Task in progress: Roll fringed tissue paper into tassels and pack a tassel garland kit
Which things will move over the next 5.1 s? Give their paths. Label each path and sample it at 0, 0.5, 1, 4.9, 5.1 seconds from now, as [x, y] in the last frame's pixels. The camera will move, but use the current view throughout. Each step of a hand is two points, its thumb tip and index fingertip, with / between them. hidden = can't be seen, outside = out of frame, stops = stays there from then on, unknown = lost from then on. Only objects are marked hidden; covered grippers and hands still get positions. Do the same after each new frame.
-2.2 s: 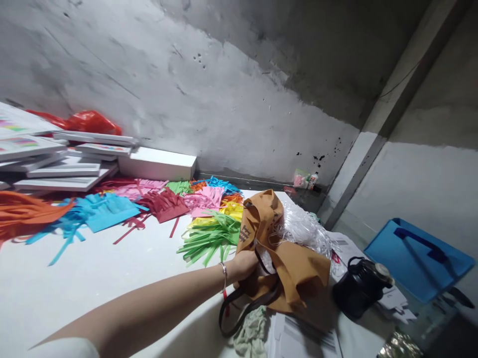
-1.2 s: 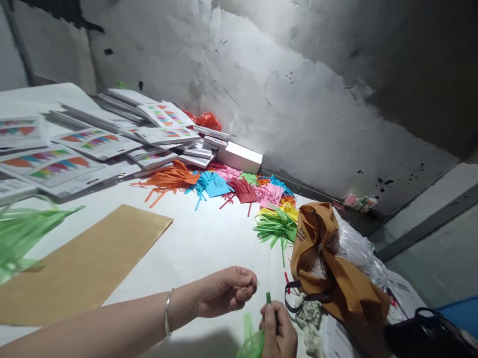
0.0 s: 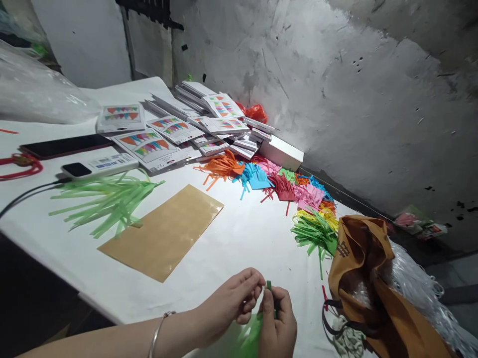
folded green fringed tissue stack: [317, 233] [317, 233] [317, 233] [328, 225] [333, 233]
left hand: [265, 281]/[262, 288] [258, 288]/[251, 291] [256, 303]/[249, 304] [332, 241]/[331, 238] [319, 234]/[323, 236]
right hand: [269, 291]/[263, 297] [266, 303]/[258, 312] [262, 315]/[255, 318] unknown

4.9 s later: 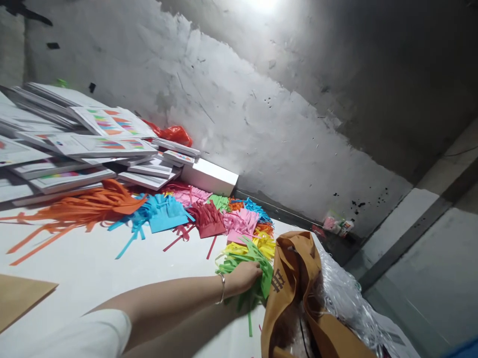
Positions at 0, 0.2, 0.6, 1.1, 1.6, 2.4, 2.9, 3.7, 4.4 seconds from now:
folded green fringed tissue stack: [250, 266] [250, 282] [261, 252] [266, 247] [262, 265] stops
folded yellow fringed tissue stack: [260, 246] [260, 246] [260, 246] [242, 255] [239, 254] [189, 319] outside outside outside
left hand: [266, 280]/[266, 275] [249, 278]/[254, 278] [238, 241]/[241, 232] [236, 248]/[237, 243] [237, 242]/[239, 236] [208, 297]/[223, 283] [179, 333]/[174, 321] [141, 345]/[147, 354] [147, 349]/outside

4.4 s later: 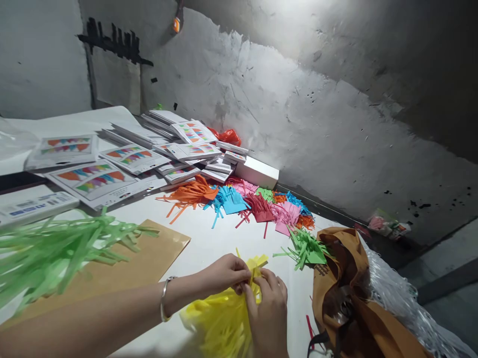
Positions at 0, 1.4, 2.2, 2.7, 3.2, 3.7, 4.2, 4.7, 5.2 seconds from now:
folded yellow fringed tissue stack: [230, 308] [236, 314] [257, 231] [307, 204] [306, 232] stops
yellow fringed tissue sheet: hidden hidden hidden hidden [280, 310] [260, 311] outside hidden outside
left hand: [255, 277]/[248, 286] [244, 295]/[261, 295] [264, 196]/[256, 203] [319, 197]/[316, 192] [286, 299]/[300, 292] [241, 292]/[240, 294] [258, 324]/[261, 295] outside unknown
right hand: [251, 286]/[249, 280] [262, 288]/[257, 290] unknown

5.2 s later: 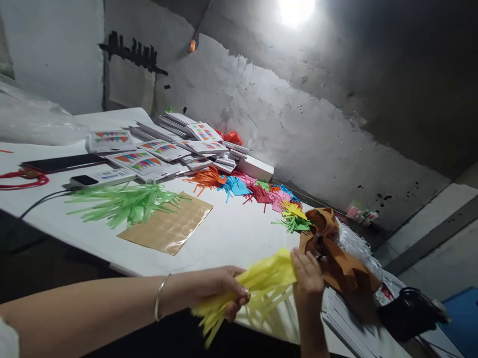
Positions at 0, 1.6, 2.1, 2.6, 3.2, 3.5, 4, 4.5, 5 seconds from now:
yellow fringed tissue sheet: [261, 280] [227, 262] [228, 268] [228, 273] [228, 276] [229, 278] [227, 271] [228, 276] [231, 275]
left hand: [246, 298]/[249, 295] [214, 266]/[230, 262] [218, 285]/[231, 276] [216, 280]/[226, 280] [214, 275]/[223, 277] [220, 262]/[218, 269] [223, 256]/[227, 253] [220, 267]/[214, 272] [219, 260]/[215, 266]

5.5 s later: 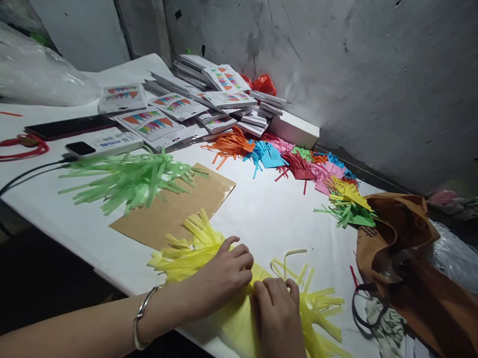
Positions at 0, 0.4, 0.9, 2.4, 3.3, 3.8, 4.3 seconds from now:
left hand: [246, 275]/[239, 286] [240, 270]/[235, 283] [238, 269]/[239, 280] [235, 268]/[235, 274] [234, 268]/[235, 276] [238, 277]/[238, 288] [236, 278]/[235, 289]
right hand: [263, 292]/[254, 292] [279, 289]/[274, 296] [269, 287]/[260, 289] [273, 288]/[269, 299] [275, 295]/[268, 291] [255, 293]/[249, 296] unknown

